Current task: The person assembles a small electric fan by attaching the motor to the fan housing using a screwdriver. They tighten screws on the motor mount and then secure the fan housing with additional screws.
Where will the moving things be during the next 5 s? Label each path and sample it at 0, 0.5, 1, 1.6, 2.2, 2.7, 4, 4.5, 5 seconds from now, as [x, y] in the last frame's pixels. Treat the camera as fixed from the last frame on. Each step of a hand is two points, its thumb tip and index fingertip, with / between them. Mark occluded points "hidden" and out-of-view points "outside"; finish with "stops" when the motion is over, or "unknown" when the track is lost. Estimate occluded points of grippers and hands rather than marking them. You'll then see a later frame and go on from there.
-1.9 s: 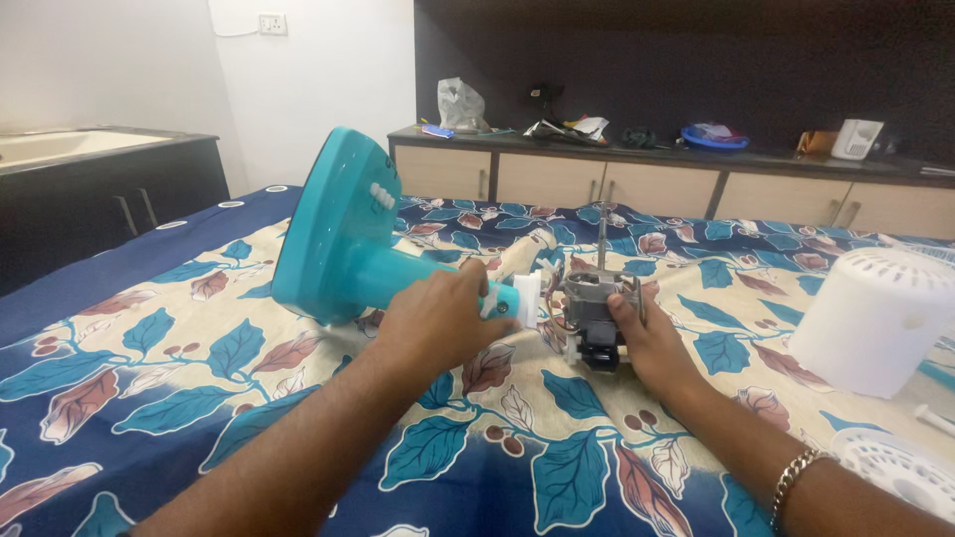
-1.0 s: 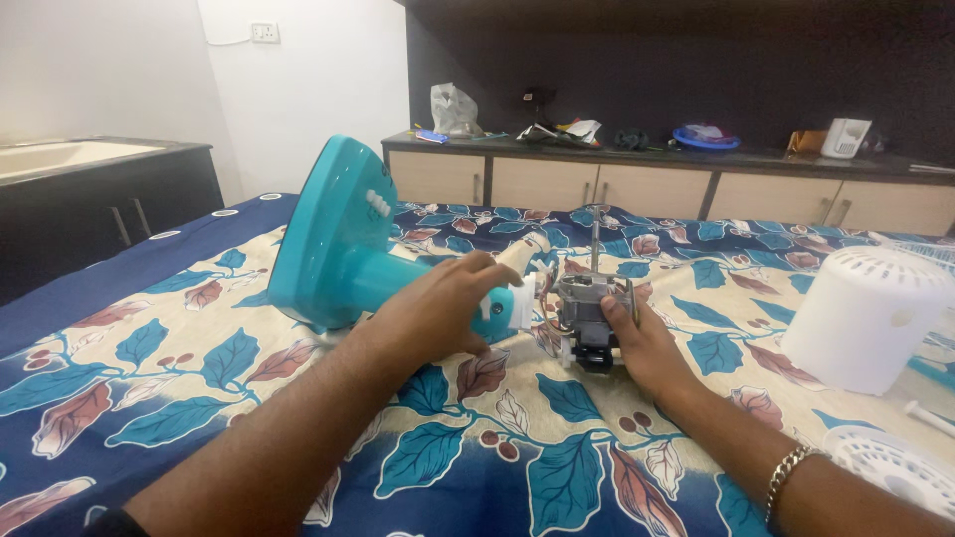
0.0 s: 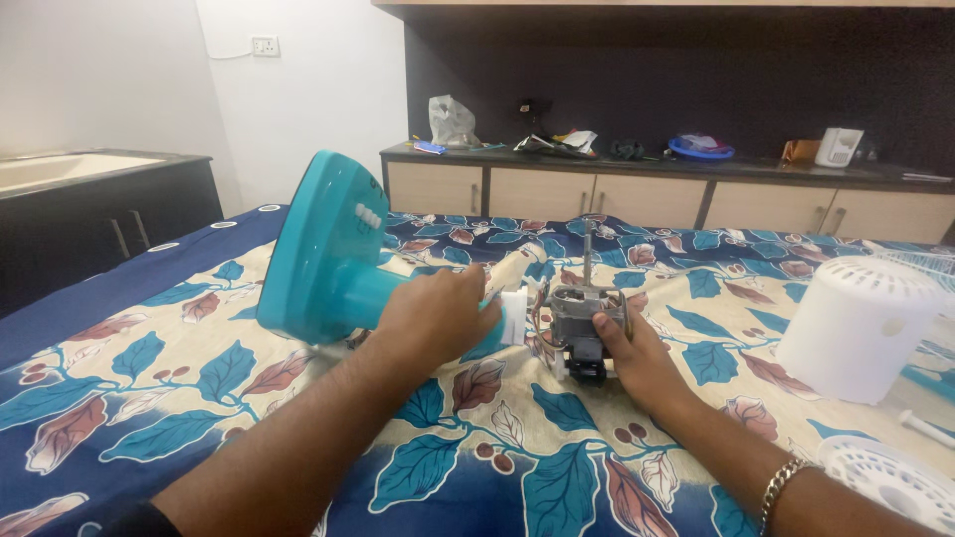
teal fan base with neck: [340, 268] [349, 270] [348, 264] [339, 267] [336, 272] [341, 264] [335, 266] [331, 300] [326, 296]
metal fan motor: [580, 321] [583, 324] [582, 320] [580, 322] [577, 333] [577, 333] [577, 333] [614, 316] [605, 316]
yellow-handled screwdriver: [624, 313] [627, 316] [625, 312] [623, 312] [584, 253] [521, 274] [769, 317] [641, 300] [641, 309]
small metal screw: hidden [488, 319] [508, 295] [497, 299] [508, 309] hidden [705, 429] stops
left hand: [491, 307]/[468, 297] [487, 329]/[497, 319] [515, 291]/[501, 259] [510, 326]/[504, 303] [522, 336]/[515, 306] [516, 338]/[497, 302] [522, 358]/[505, 286] [549, 359]/[525, 291] [498, 373]/[470, 313]
right hand: [602, 313]/[588, 311] [603, 312]/[591, 313] [604, 310]/[592, 316] [605, 313]/[596, 313] [546, 291]/[561, 286] [516, 318]/[518, 294] [725, 346]/[725, 336] [595, 329]/[611, 302] [604, 325]/[632, 298]

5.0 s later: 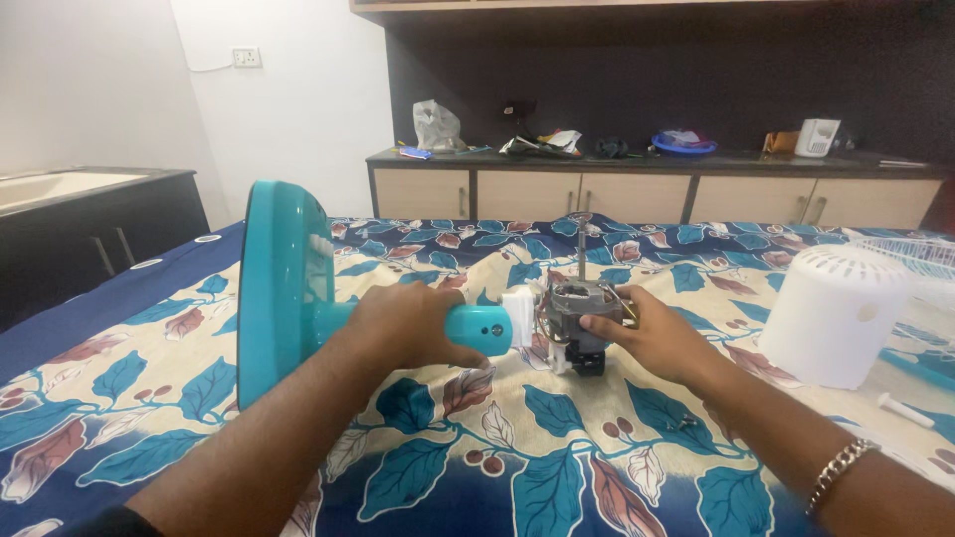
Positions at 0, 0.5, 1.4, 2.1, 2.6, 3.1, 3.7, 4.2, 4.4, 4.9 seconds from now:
teal fan base with neck: [306, 306] [307, 304] [308, 304] [308, 304] [307, 302] [301, 298] [301, 303] [300, 307] [304, 320] [295, 326]
metal fan motor: [577, 315] [567, 319] [562, 291] stops
yellow-handled screwdriver: [622, 306] [580, 301] [533, 323] [524, 323] [529, 321] [518, 313] [504, 302] [512, 324] [515, 332] [516, 363]
left hand: [481, 376]/[453, 317] [485, 371]/[457, 298] [489, 370]/[453, 312] [489, 371]/[453, 313] [491, 365]/[460, 302] [490, 338]/[495, 316] [497, 332]/[490, 314] [496, 348]/[482, 329] [497, 371]/[497, 350] [479, 414]/[468, 329]
right hand: [586, 323]/[613, 295] [585, 328]/[568, 297] [522, 331]/[530, 323] [525, 328]/[532, 322] [518, 329]/[522, 315] [495, 319]/[505, 298] [487, 319]/[488, 282] [502, 354]/[477, 314] [512, 354]/[492, 310] [515, 386]/[499, 342]

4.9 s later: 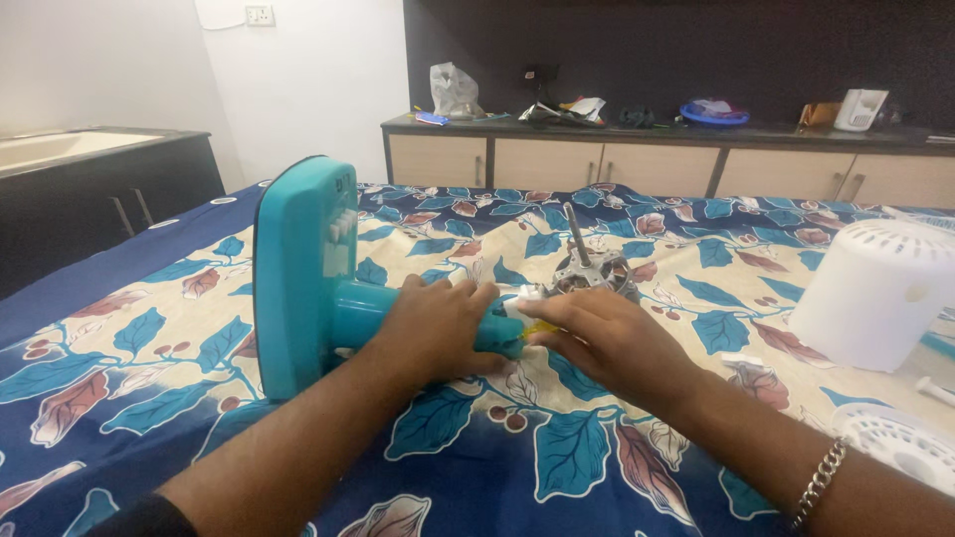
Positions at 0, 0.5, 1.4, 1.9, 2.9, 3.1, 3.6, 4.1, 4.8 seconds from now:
teal fan base with neck: [319, 285] [304, 260] [312, 263] stops
yellow-handled screwdriver: [540, 327] [566, 277] [537, 293] [531, 281] [524, 279] [534, 282] [539, 285] [536, 299] [538, 284]
left hand: [499, 377]/[490, 294] [523, 322]/[490, 237] [513, 338]/[489, 236] [511, 348]/[490, 248] [509, 344]/[489, 250] [509, 344]/[488, 250] [511, 343]/[490, 250] [511, 345]/[488, 257] [513, 352]/[492, 259]
right hand: [538, 350]/[524, 306] [560, 287]/[563, 262] [537, 308]/[516, 266] [536, 295]/[521, 257] [527, 299]/[512, 258] [529, 301]/[516, 263] [539, 297]/[519, 258] [536, 310]/[521, 272] [549, 297]/[532, 261]

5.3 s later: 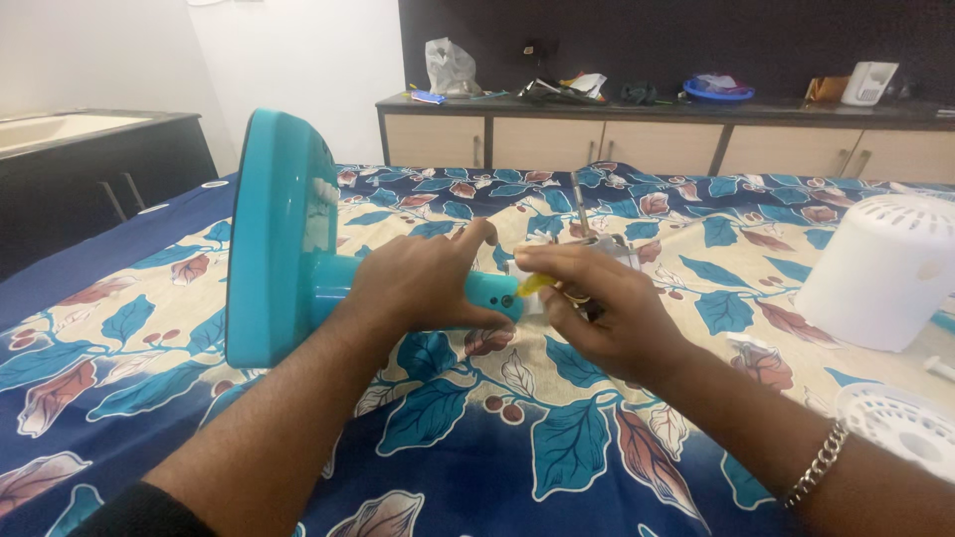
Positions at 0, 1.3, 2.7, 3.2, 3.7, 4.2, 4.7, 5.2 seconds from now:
yellow-handled screwdriver: [534, 283] [538, 289] [543, 300] [529, 311] [530, 304] [528, 296] [512, 292] [504, 293]
left hand: [507, 341]/[483, 245] [506, 338]/[480, 258] [496, 360]/[463, 295] [493, 359]/[465, 297] [489, 363]/[469, 302] [490, 364]/[471, 299] stops
right hand: [545, 301]/[526, 261] [530, 307]/[525, 271] [536, 310]/[533, 274] [526, 336]/[519, 298] [541, 317]/[526, 278] [539, 310]/[524, 268] [517, 287]/[494, 247] [517, 305]/[488, 269]

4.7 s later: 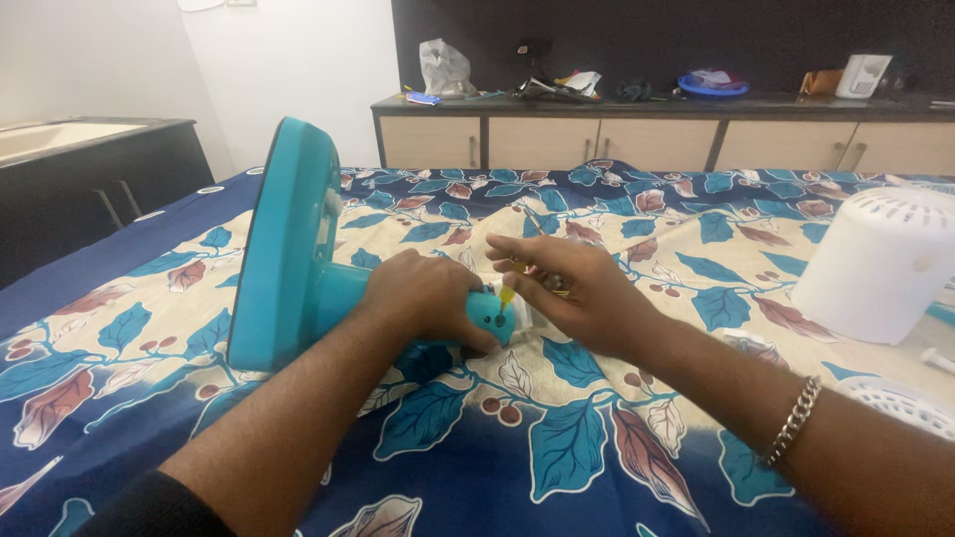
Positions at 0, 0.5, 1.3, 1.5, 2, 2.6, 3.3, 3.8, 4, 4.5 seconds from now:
yellow-handled screwdriver: [509, 291] [501, 293] [530, 300] [524, 317] [534, 298] [531, 299] [535, 293] [529, 303] stops
right hand: [514, 286]/[490, 246] [515, 304]/[484, 269] [538, 317]/[517, 272] [532, 336]/[514, 291] [540, 310]/[529, 275] [539, 316]/[522, 278] [542, 305]/[521, 261] [538, 317]/[513, 269] [538, 310]/[517, 283] [533, 318]/[518, 279]

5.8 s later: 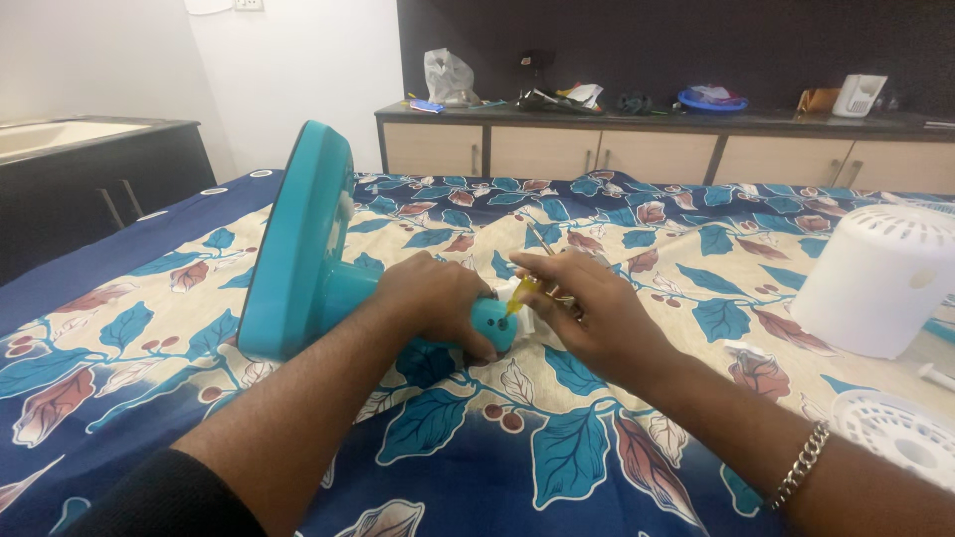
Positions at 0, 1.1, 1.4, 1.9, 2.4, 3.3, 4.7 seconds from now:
right hand: [532, 305]/[515, 264] [529, 312]/[533, 280] [538, 312]/[524, 277] [539, 301]/[523, 261] [530, 312]/[519, 266] [536, 309]/[523, 279] [528, 296]/[538, 288]

